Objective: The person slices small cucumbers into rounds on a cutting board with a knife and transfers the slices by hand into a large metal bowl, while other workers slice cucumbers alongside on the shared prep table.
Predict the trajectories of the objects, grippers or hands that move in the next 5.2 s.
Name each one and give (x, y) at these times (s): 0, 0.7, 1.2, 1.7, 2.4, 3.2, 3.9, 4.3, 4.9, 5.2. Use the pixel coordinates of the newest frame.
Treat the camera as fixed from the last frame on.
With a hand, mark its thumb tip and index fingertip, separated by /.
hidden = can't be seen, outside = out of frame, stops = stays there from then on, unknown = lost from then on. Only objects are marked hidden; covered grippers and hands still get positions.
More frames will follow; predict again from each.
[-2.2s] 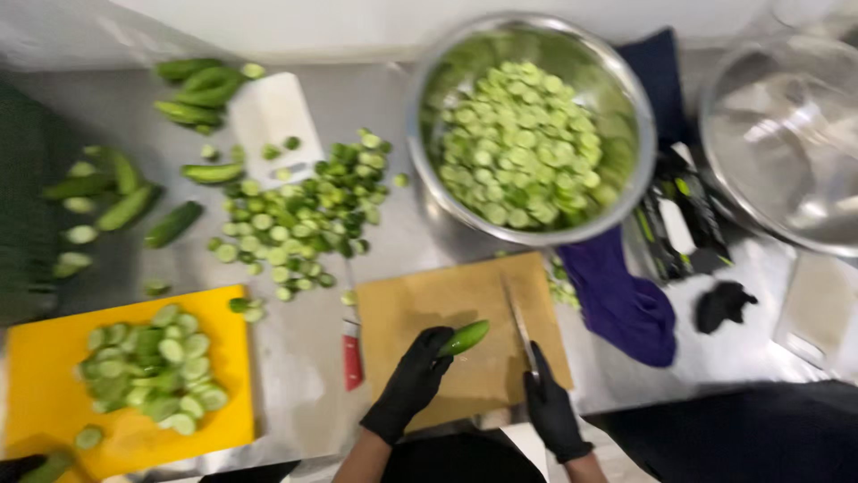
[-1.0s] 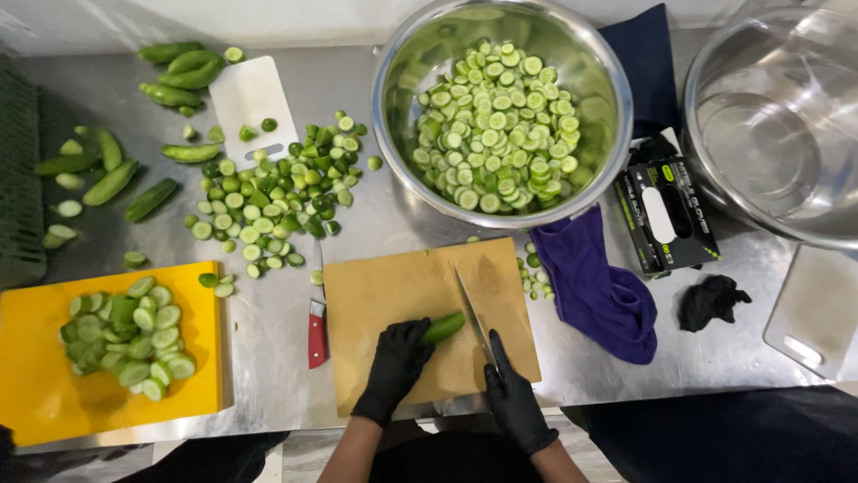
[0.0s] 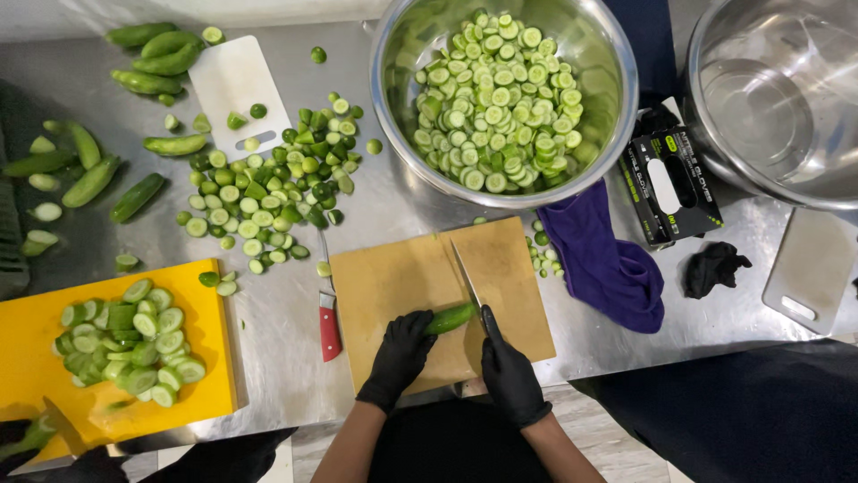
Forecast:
steel chef's knife: (476, 301) (469, 302) (466, 301) (461, 306) (461, 303) (445, 313) (436, 316) stops
left hand: (433, 340)/(429, 313) (432, 340)/(428, 314) (430, 341)/(424, 317) (430, 339)/(423, 316) (429, 342)/(422, 318) (429, 342)/(422, 319) (428, 342)/(421, 317) (423, 344)/(414, 325) stops
right hand: (485, 353)/(488, 307) (479, 355)/(482, 308) (478, 356)/(480, 310) (472, 353)/(474, 312) (468, 358)/(473, 313) (456, 361)/(456, 318) (447, 364)/(448, 320) stops

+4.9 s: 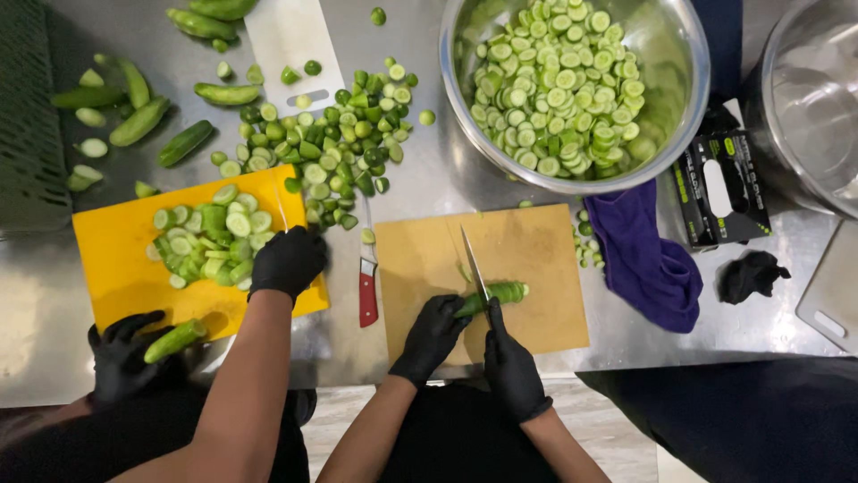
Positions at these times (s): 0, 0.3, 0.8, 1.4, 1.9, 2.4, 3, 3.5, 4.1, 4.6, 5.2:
steel chef's knife: (483, 287) (482, 289) (482, 294) (483, 296) (483, 296) (482, 292) (513, 288) (574, 275) (589, 254) (639, 302) (639, 302)
small green cucumber: (489, 297) (489, 295) (497, 291) (505, 287) (511, 285) (514, 284) (513, 287) (510, 284) (519, 279) (511, 278) (539, 90)
left hand: (467, 320)/(461, 301) (466, 320)/(461, 299) (469, 315)/(464, 297) (473, 314)/(471, 297) (474, 313)/(471, 298) (472, 313)/(472, 299) (483, 314)/(480, 296) (399, 227)/(381, 198) (522, 306)/(509, 261) (489, 294)/(494, 269) (544, 116)/(495, 88)
right hand: (490, 344)/(496, 303) (487, 342)/(498, 299) (487, 337)/(497, 295) (488, 341)/(493, 297) (487, 344)/(497, 299) (488, 345)/(496, 300) (510, 332)/(527, 296) (557, 319)/(571, 290) (552, 277)/(559, 255) (573, 230)/(589, 197) (500, 286)/(500, 273)

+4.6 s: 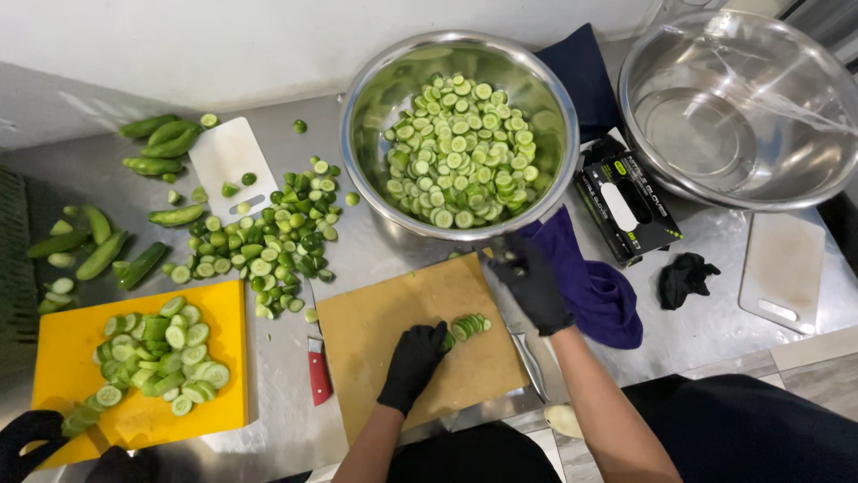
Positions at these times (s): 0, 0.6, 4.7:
small green cucumber: (465, 327) (429, 164) hidden
left hand: (442, 348)/(441, 323) (424, 186)/(387, 171) (192, 188)/(179, 181)
right hand: (489, 274)/(502, 241) (447, 338)/(447, 326) unknown

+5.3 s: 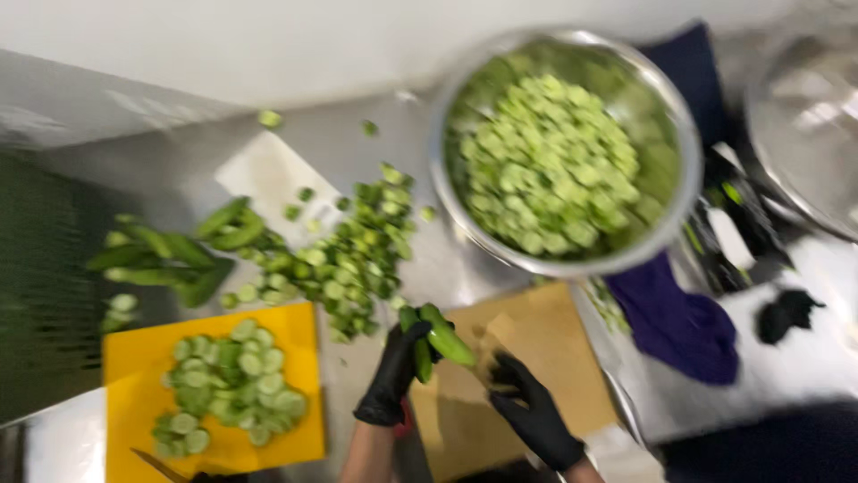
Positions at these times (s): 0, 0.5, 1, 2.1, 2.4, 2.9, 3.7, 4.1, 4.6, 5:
steel chef's knife: (606, 376) (606, 376) (606, 376) (584, 394) (629, 364) (616, 381) (634, 375) (605, 386) (622, 368) (592, 382)
small green cucumber: (421, 353) (473, 404) (455, 372) (541, 391) (539, 393) (553, 381) (549, 376) stops
small curved green cucumber: (448, 339) (512, 379) (474, 355) stops
left hand: (421, 323)/(434, 315) (489, 409)/(466, 378) (468, 393)/(448, 361) (543, 406)/(534, 379) (536, 413)/(523, 382) (556, 393)/(550, 364) (547, 395)/(538, 372) (544, 395)/(539, 373) (542, 397)/(537, 372) (532, 399)/(526, 376)
right hand: (496, 406)/(499, 360) (528, 385)/(528, 351) (556, 368)/(563, 338) (582, 441)/(586, 391) (622, 396)/(622, 360) (610, 421)/(610, 377) (628, 413)/(629, 372) (609, 433)/(607, 387) (621, 406)/(621, 369) (604, 433)/(599, 389)

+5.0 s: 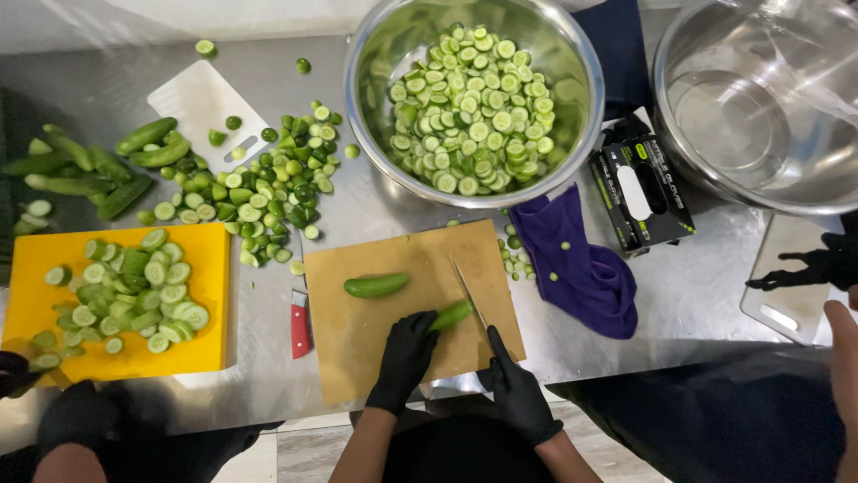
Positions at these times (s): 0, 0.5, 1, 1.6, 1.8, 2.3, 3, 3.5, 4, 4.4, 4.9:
steel chef's knife: (477, 311) (473, 310) (463, 313) (457, 310) (458, 310) (451, 313) (446, 315) (443, 311) (437, 317) (441, 310) (436, 316)
small green cucumber: (449, 317) (441, 322) (443, 322) (442, 322) (442, 322) (439, 322) (438, 322) (435, 323) (433, 325) (435, 324) (444, 319)
right hand: (494, 369)/(494, 328) (484, 360)/(487, 322) (476, 368)/(478, 322) (472, 369)/(473, 320) (471, 363)/(472, 318) (464, 364)/(465, 320) (458, 376)/(461, 325) (454, 364)/(458, 324) (445, 376)/(452, 325) stops

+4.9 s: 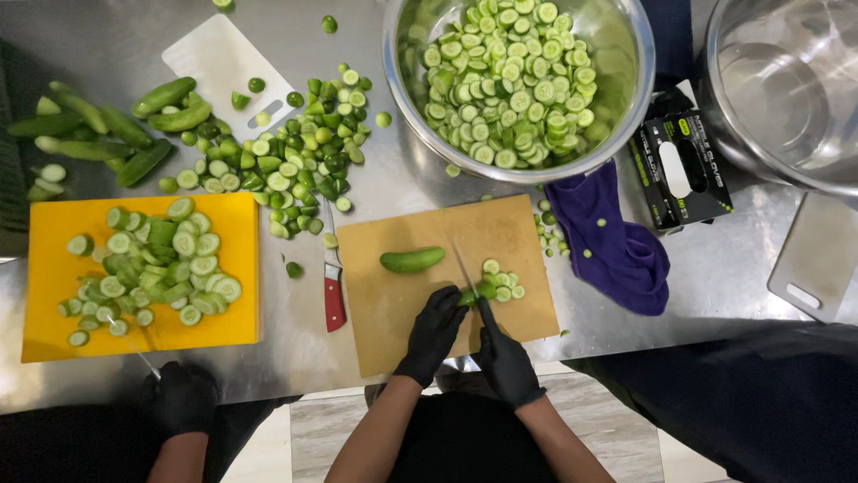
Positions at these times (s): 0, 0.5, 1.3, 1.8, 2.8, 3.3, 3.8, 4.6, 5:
steel chef's knife: (475, 291) (476, 290) (466, 290) (471, 283) (387, 332) (379, 345) (368, 357) (398, 326) (498, 306)
left hand: (463, 311)/(459, 296) (465, 308)/(461, 296) (462, 308)/(461, 298) (464, 307)/(464, 291) (387, 331)/(389, 332) (380, 343)/(381, 339) (371, 345)/(371, 338) (391, 334)/(393, 340) (436, 298)/(418, 259)
right hand: (479, 346)/(488, 298) (478, 347)/(486, 299) (473, 349)/(478, 303) (478, 328)/(483, 292) (557, 174)/(566, 160) (503, 229)/(503, 215) (433, 148)/(436, 126) (477, 350)/(482, 313) (499, 351)/(505, 315)

